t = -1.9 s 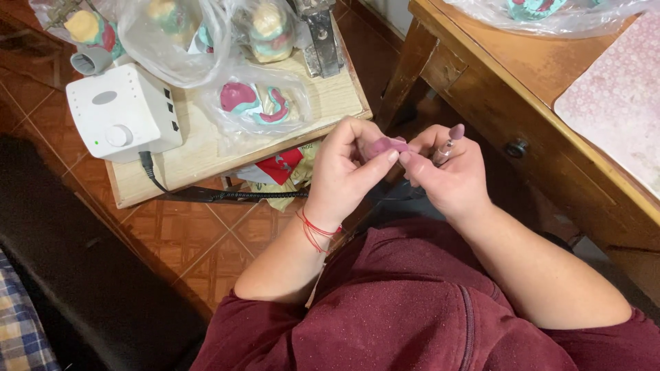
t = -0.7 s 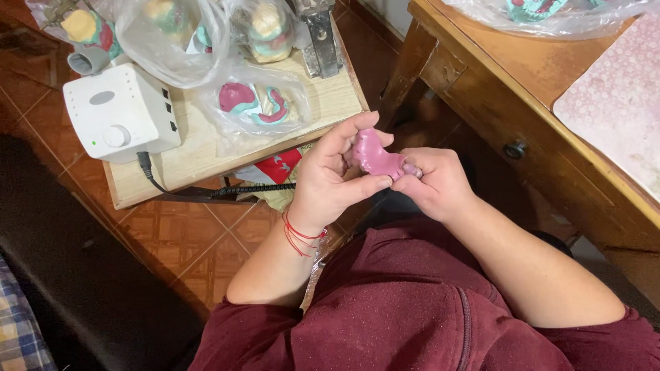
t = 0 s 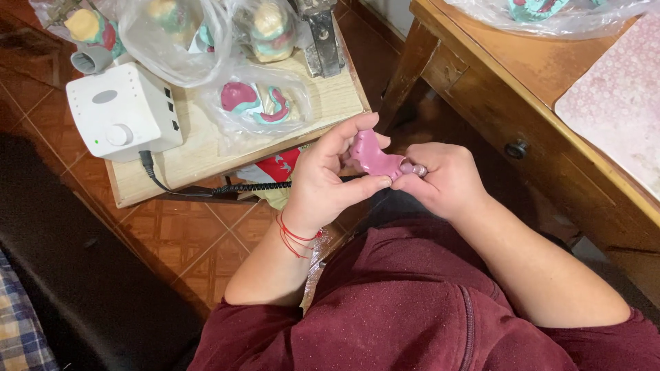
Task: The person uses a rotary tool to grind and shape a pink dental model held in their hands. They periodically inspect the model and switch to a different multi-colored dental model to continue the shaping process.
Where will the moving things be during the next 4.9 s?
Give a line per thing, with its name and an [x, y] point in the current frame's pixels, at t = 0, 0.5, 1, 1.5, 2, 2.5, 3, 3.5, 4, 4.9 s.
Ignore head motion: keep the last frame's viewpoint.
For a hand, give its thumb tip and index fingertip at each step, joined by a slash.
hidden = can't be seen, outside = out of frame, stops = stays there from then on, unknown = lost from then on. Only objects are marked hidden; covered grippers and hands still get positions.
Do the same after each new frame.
pink dental model: [374, 158] [371, 157] [369, 156] [375, 158] [382, 157] [382, 166] [384, 167] [385, 166] [381, 171] [395, 165]
rotary tool handpiece: [419, 170] [416, 166] [415, 167] [416, 160] [437, 159] [415, 169] [414, 172] [420, 169] [418, 171] [413, 183]
left hand: [392, 184]/[373, 119] [388, 177]/[372, 117] [387, 176]/[367, 116] [381, 167]/[378, 128] [395, 180]/[381, 138] [395, 187]/[390, 147] [397, 185]/[394, 145] [399, 184]/[392, 143] [387, 192]/[393, 158] [404, 190]/[403, 150]
right hand: [387, 171]/[419, 179] [388, 162]/[415, 177] [387, 160]/[417, 173] [386, 159]/[419, 172] [400, 168]/[401, 169] [390, 173]/[415, 181] [388, 168]/[413, 188] [389, 163]/[417, 184] [386, 172]/[416, 179] [391, 179]/[406, 192]

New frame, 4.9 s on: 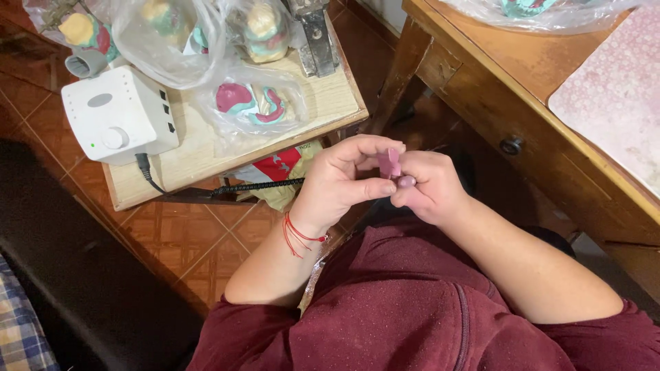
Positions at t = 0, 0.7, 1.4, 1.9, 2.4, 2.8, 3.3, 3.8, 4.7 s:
pink dental model: [389, 164] [394, 168] [393, 173] [370, 169] [384, 175] [384, 175] [383, 177] [383, 178] [376, 180]
left hand: [398, 188]/[397, 148] [405, 196]/[402, 155] [405, 198]/[403, 159] [394, 189]/[383, 150] [385, 161]/[383, 151] [385, 162]/[382, 154] [384, 161]/[382, 155] [389, 163]/[388, 155] [386, 170]/[380, 160]
right hand: [386, 178]/[401, 190] [386, 187]/[404, 194] [390, 197]/[398, 187] [381, 186]/[407, 189] [377, 172]/[413, 183] [376, 174]/[413, 182] [371, 175]/[400, 190] [377, 181]/[398, 189] [375, 185]/[408, 183]

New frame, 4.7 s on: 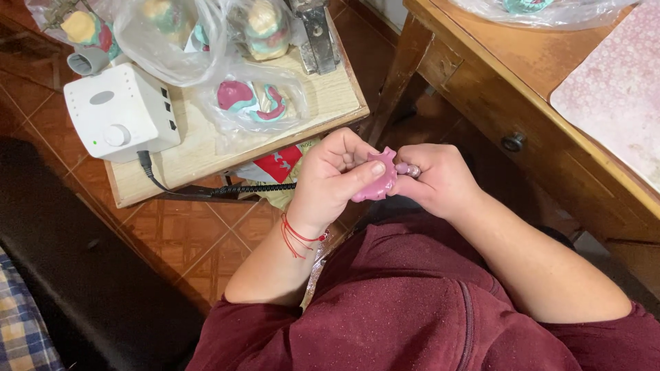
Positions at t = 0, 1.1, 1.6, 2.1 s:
pink dental model: [377, 177] [373, 170] [374, 167] [374, 163]
left hand: [388, 168]/[381, 157] [373, 154]/[366, 148] [373, 151]/[365, 145] [371, 147]/[363, 143]

